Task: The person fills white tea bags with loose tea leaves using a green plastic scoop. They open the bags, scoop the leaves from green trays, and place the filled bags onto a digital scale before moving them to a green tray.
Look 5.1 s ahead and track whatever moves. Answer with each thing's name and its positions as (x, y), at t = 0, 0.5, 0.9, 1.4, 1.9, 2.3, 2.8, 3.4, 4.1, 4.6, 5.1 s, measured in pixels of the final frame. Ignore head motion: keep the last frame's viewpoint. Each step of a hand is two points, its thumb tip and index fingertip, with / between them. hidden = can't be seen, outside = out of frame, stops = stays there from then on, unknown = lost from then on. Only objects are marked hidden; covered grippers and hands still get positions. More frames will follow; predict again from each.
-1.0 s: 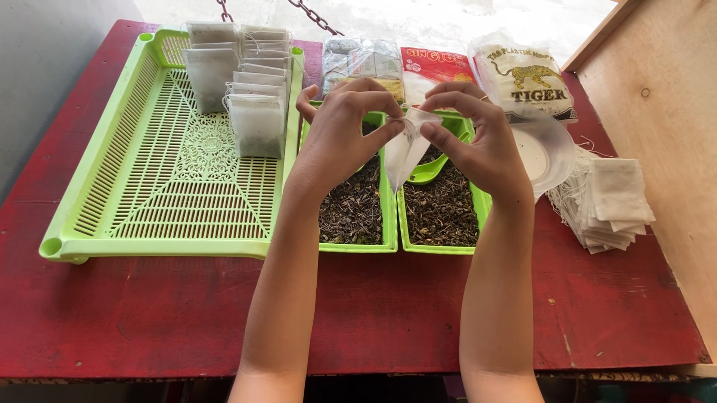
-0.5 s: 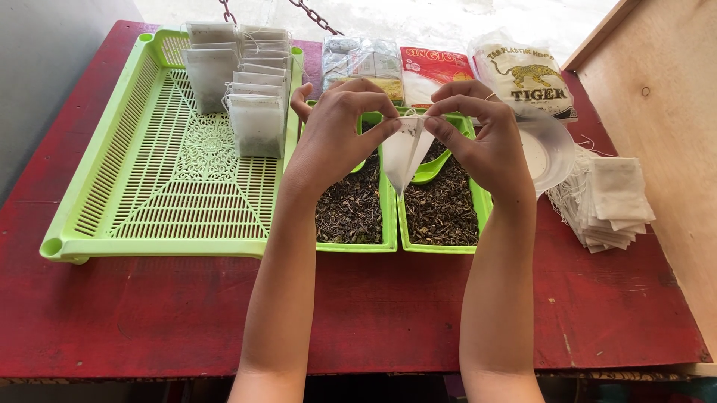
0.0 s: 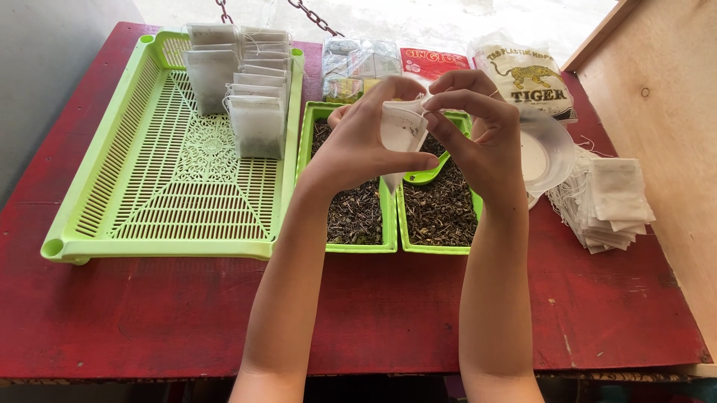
white tea bag: (401, 137) (406, 137) (397, 121) (402, 127) (402, 130) (402, 130) (401, 125) (402, 126) (397, 133) (393, 150) (402, 147)
green plastic scoop: (434, 170) (434, 170) (434, 170) (434, 170) (437, 170) (437, 164) (433, 148) (436, 159) (466, 141) (464, 125) hidden
left hand: (435, 164)/(423, 98) (423, 172)/(416, 141) (372, 139)/(373, 136) (369, 141)/(377, 133) (370, 141)/(377, 132) (369, 139)/(378, 131) (370, 138)/(376, 131) (367, 138)/(377, 132) (364, 141)/(373, 134) (355, 161)/(360, 159) (395, 172)/(373, 166)
right hand: (423, 114)/(424, 107) (433, 131)/(433, 119) (444, 112)/(441, 104) (467, 151)/(457, 133) (465, 167)/(463, 163) (460, 166)/(462, 161) (443, 133)/(447, 128) (449, 143)/(452, 140) (484, 122)/(495, 127) (488, 100)/(495, 104) (478, 90)/(479, 99)

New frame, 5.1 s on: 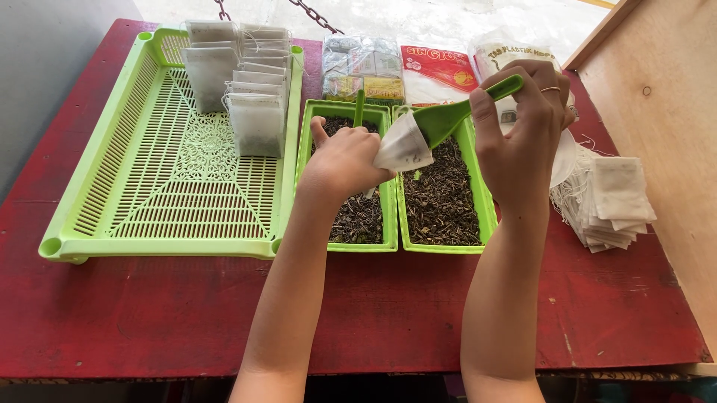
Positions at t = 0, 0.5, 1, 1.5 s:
white tea bag: (403, 147) (397, 131) (388, 122) (390, 126)
green plastic scoop: (459, 111) (451, 94) (462, 134) (451, 164)
left hand: (396, 172)/(374, 165) (396, 157)/(372, 150) (370, 151)/(359, 138) (371, 153)/(361, 139)
right hand: (480, 89)/(482, 99) (467, 91)/(469, 89) (480, 118)/(490, 118) (465, 145)/(475, 147)

